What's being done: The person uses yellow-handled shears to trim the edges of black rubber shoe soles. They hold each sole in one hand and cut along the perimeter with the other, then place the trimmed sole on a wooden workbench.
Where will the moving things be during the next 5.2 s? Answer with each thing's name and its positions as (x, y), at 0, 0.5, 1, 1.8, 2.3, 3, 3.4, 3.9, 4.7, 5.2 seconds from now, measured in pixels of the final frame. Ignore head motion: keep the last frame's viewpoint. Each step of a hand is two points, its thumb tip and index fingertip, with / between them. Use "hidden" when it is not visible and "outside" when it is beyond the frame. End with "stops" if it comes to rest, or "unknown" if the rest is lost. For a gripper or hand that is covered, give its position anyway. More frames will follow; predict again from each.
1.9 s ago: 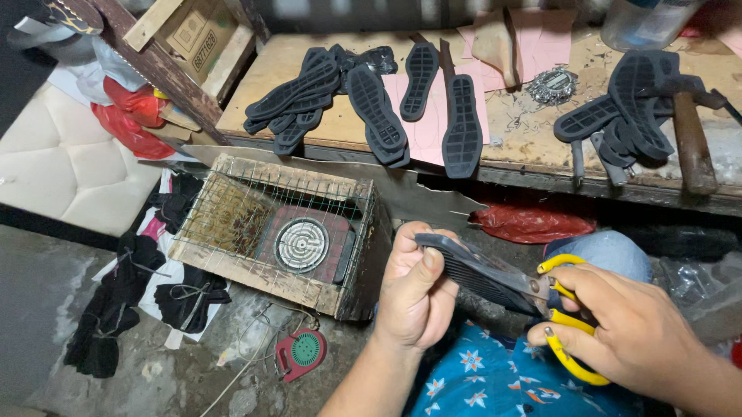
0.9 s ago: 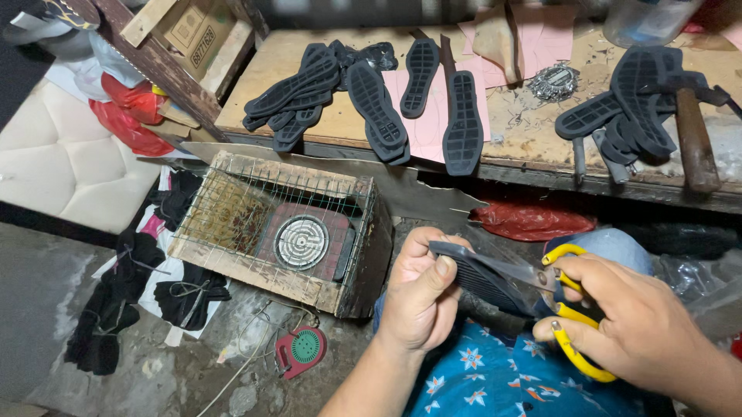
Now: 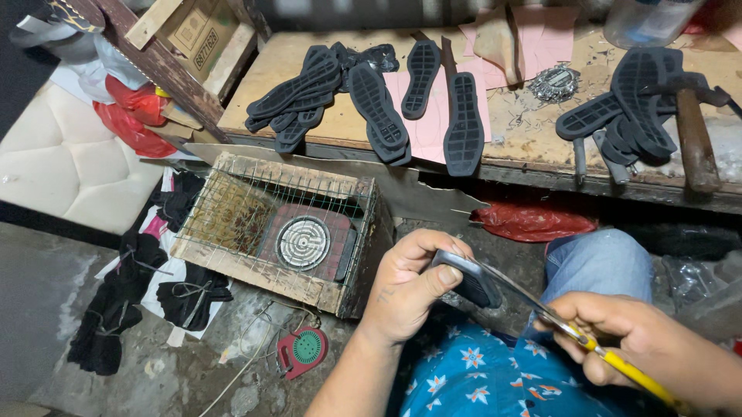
yellow-handled shears: (567, 329) (560, 323) (559, 320) (549, 305) (539, 288) (534, 288) (552, 293) (644, 180) (522, 321) (536, 293)
black rubber shoe sole: (470, 279) (471, 279) (470, 280) (469, 264) (457, 271) (455, 268) (441, 263) (525, 285) (409, 223) (415, 220)
left hand: (455, 273)/(454, 254) (455, 266)/(452, 246) (456, 268)/(456, 251) (404, 227)/(408, 202) (432, 261)/(434, 242) (436, 258)/(445, 237) (410, 239)/(407, 205) (449, 298)/(486, 263) (397, 217)/(400, 195) (403, 216)/(407, 194)
right hand: (572, 378)/(544, 330) (567, 355)/(554, 332) (572, 360)/(553, 325) (534, 344)/(536, 303) (539, 343)/(557, 275) (541, 333)/(550, 283) (550, 332)/(532, 293) (610, 221)/(613, 201) (527, 358)/(501, 317) (521, 327)/(518, 274)

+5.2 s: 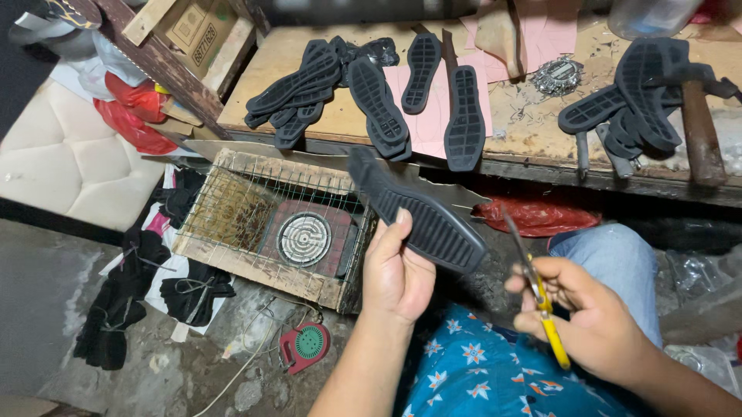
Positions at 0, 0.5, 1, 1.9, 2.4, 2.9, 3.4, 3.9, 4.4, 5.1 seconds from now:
yellow-handled shears: (537, 290) (564, 210) (539, 251) (544, 260) (545, 257) (545, 259) (544, 254) (546, 256) (574, 240) (567, 251)
black rubber shoe sole: (415, 217) (503, 262) (476, 279) (481, 282) (494, 289) (486, 286) (495, 292) (495, 292) (465, 277) (460, 302)
left hand: (403, 212)/(407, 191) (435, 232)/(457, 262) (441, 228)/(458, 212) (456, 237)/(469, 223) (472, 246)/(487, 237) (451, 231)/(483, 236) (461, 240)/(489, 246) (460, 238)/(489, 242) (467, 240)/(477, 235) (476, 257)/(486, 249)
right hand: (522, 323)/(519, 270) (529, 252)/(546, 205) (530, 295)/(551, 236) (543, 306)/(563, 257) (542, 299)/(568, 245) (542, 304)/(567, 257) (540, 298)/(564, 243) (542, 301)/(569, 250) (574, 283)/(600, 216) (573, 294)/(586, 236)

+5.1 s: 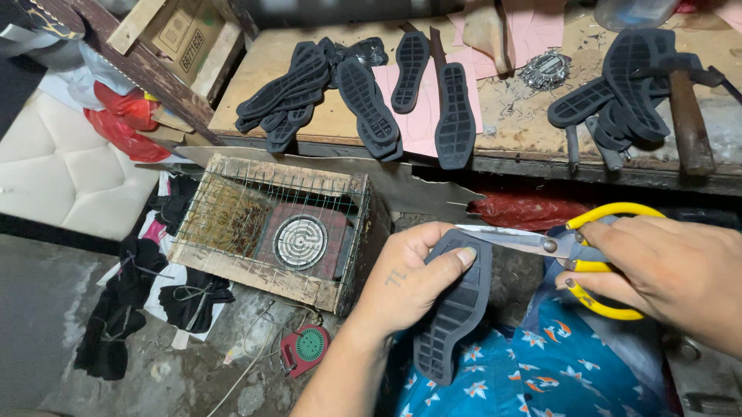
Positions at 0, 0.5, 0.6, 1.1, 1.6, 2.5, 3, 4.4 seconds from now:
yellow-handled shears: (559, 246) (559, 254) (570, 245) (565, 225) (543, 247) (529, 308) (526, 304) (530, 282)
black rubber shoe sole: (453, 301) (465, 253) (465, 250) (483, 259) (497, 253) (407, 221) (404, 221) (429, 225)
left hand: (467, 256)/(478, 247) (383, 199)/(398, 192) (393, 208)/(427, 201) (479, 272)/(490, 231) (490, 273)/(495, 232) (397, 214)/(395, 192) (399, 216)/(392, 197) (434, 239)/(434, 215)
right hand: (566, 289)/(577, 231) (546, 293)/(545, 257) (555, 290)/(549, 252) (572, 255)/(543, 240) (528, 282)/(523, 239) (528, 340)/(511, 305) (535, 343)/(511, 308) (543, 312)/(519, 296)

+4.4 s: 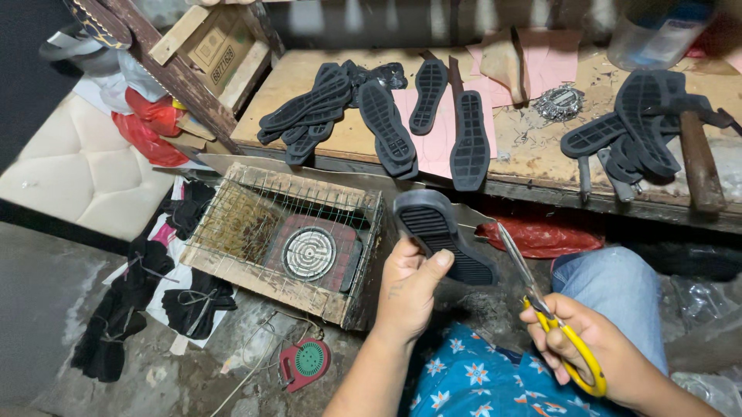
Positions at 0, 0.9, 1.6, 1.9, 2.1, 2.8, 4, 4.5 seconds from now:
yellow-handled shears: (539, 305) (551, 261) (577, 239) (578, 239) (582, 239) (594, 238) (663, 277) (607, 243)
black rubber shoe sole: (443, 240) (494, 260) (438, 154) (421, 123) (426, 113) (425, 92) stops
black rubber shoe sole: (470, 140) (470, 140) (470, 140) (470, 140) (470, 140) (481, 124) (451, 127) (463, 176)
left hand: (448, 254)/(448, 231) (461, 247)/(460, 201) (439, 171)/(434, 138) (419, 107)/(422, 91) (426, 90)/(432, 76) (500, 164)/(473, 124) (451, 125)/(447, 100) (455, 188)/(454, 167)
right hand: (552, 335)/(528, 319) (531, 305)/(531, 278) (567, 252)/(586, 227) (572, 253)/(590, 231) (575, 254)/(594, 230) (588, 250)/(608, 232) (644, 282)/(681, 265) (593, 252)/(621, 230)

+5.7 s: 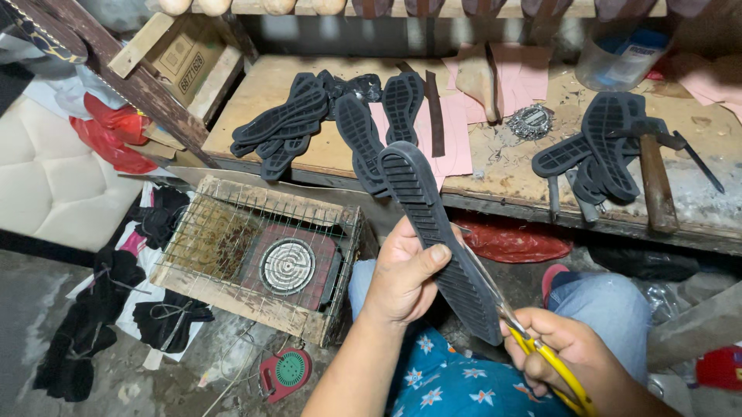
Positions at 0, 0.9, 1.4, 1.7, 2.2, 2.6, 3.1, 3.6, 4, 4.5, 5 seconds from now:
yellow-handled shears: (515, 324) (520, 311) (503, 315) (506, 318) (510, 318) (510, 319) (510, 314) (507, 313) (512, 308) (511, 305) (513, 303)
black rubber shoe sole: (438, 241) (441, 235) (457, 273) (461, 272) (467, 276) (469, 278) (479, 286) (481, 283) (486, 290) stops
left hand: (444, 249)/(444, 229) (422, 235)/(429, 206) (443, 247)/(441, 225) (446, 247)/(442, 226) (450, 250)/(448, 227) (453, 253)/(454, 232) (464, 263)/(468, 237) (463, 247)/(417, 186) (469, 250)/(435, 200) (466, 248)/(440, 202) (477, 264)/(448, 199)
right hand: (527, 362)/(506, 336) (528, 345)/(508, 324) (496, 344)/(486, 321) (502, 344)/(487, 317) (512, 346)/(496, 323) (501, 343)/(488, 322) (511, 331)/(492, 319) (509, 338)/(496, 315) (505, 329)/(494, 313) (510, 332)/(501, 309) (509, 333)/(502, 306)

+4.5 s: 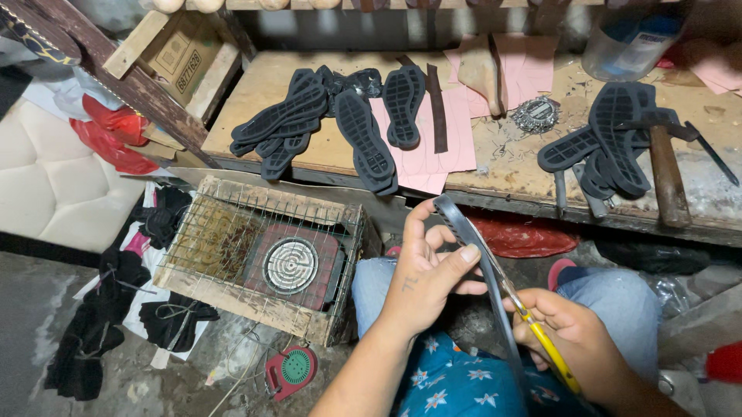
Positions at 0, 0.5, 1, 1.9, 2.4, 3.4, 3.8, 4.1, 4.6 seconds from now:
yellow-handled shears: (518, 305) (519, 302) (528, 286) (523, 296) (526, 298) (544, 308) (546, 318) (513, 319) (511, 312)
black rubber shoe sole: (493, 290) (496, 290) (463, 279) (481, 300) (478, 297) (465, 292) (472, 300) (489, 313) (489, 308)
left hand: (472, 250)/(444, 202) (483, 266)/(452, 200) (453, 260)/(451, 237) (450, 273)/(453, 249) (454, 280)/(454, 257) (466, 300)/(471, 270) (447, 280)/(444, 229) (437, 265)/(438, 223) (444, 264)/(441, 216)
right hand: (517, 332)/(507, 309) (516, 333)/(509, 305) (517, 329)/(518, 276) (507, 342)/(524, 283) (514, 346)/(533, 293) (538, 356)/(555, 307) (539, 359)/(523, 308) (518, 361)/(498, 324) (519, 338)/(506, 316)

